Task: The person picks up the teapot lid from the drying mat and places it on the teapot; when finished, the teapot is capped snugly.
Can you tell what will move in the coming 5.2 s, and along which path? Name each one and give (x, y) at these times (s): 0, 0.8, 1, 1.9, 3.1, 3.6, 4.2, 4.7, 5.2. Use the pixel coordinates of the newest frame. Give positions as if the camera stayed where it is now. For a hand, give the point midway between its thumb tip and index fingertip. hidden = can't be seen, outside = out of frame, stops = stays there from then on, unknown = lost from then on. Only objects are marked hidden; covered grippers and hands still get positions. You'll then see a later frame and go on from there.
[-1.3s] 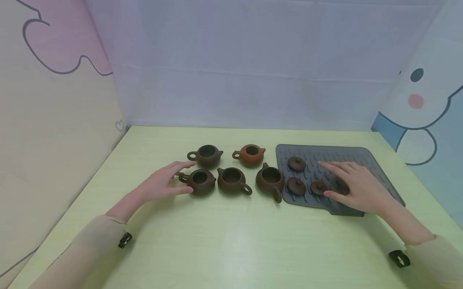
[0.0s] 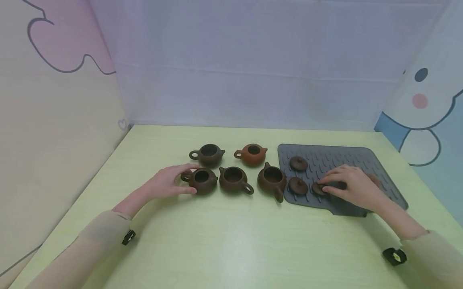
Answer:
small brown clay teapot lid: (320, 188) (319, 176) (314, 172) (285, 166) (234, 167) (214, 167) (202, 172) (200, 176) (200, 176)
right hand: (321, 188) (319, 177) (315, 173) (288, 165) (233, 166) (214, 166) (202, 169) (199, 173) (199, 174)

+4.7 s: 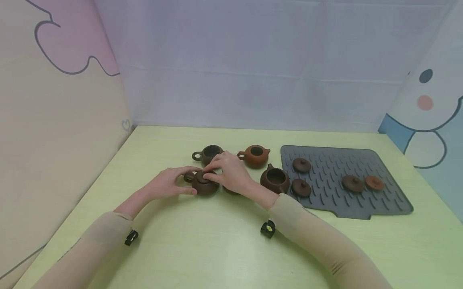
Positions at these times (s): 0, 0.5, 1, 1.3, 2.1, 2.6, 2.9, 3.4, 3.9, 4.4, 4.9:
left hand: (199, 181) (198, 181) (198, 180) (197, 178) (211, 171) (219, 172) (223, 174) (229, 175) stops
right hand: (202, 175) (202, 175) (208, 174) (217, 171) (246, 164) (268, 163) (279, 165) (293, 172) (301, 179) (303, 184) (304, 184)

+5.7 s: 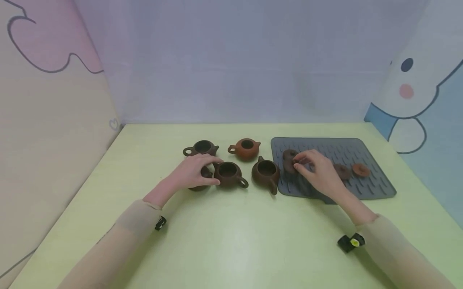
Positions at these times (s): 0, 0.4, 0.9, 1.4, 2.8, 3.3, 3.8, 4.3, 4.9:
brown clay teapot lid: (292, 165) (282, 161) (258, 164) (242, 165) (227, 169) stops
right hand: (293, 163) (284, 159) (261, 162) (244, 162) (226, 167) (227, 167) (233, 165) (246, 162) (265, 155)

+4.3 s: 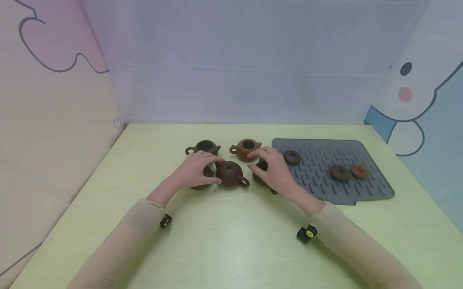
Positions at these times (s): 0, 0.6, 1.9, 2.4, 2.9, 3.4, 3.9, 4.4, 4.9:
brown clay teapot lid: (292, 157) (292, 157) (292, 157) (291, 156) (291, 156) (290, 153) (284, 150) (276, 154) (270, 159)
left hand: (221, 171) (233, 166) (258, 171) stops
right hand: (247, 162) (266, 155) (293, 150) (293, 153) (293, 153) (290, 151) (285, 149) (276, 153) (271, 156)

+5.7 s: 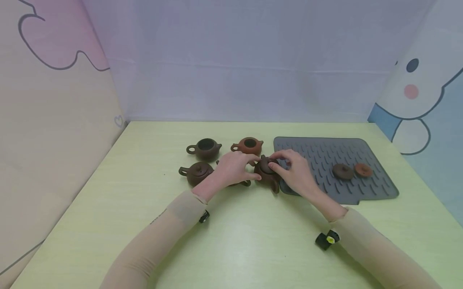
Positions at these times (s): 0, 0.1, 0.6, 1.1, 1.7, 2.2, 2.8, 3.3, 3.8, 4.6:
left hand: (259, 169) (259, 170) (260, 170) (253, 165) (227, 148) (205, 142) (199, 147) stops
right hand: (268, 162) (268, 162) (268, 164) (268, 164) (268, 164) (268, 164) (268, 164) (268, 164) (268, 163) (296, 172)

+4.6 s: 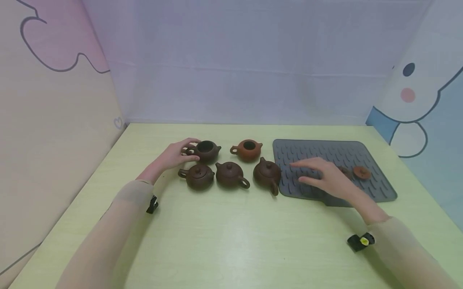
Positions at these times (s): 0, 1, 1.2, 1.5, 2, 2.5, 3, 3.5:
dark brown clay teapot lid: (344, 173) (344, 173) (344, 173) (341, 174) (341, 173) (332, 164) (309, 151) (280, 144)
right hand: (295, 174) (336, 168) (340, 168) (340, 171) (341, 171) (332, 162) (310, 149) (279, 141)

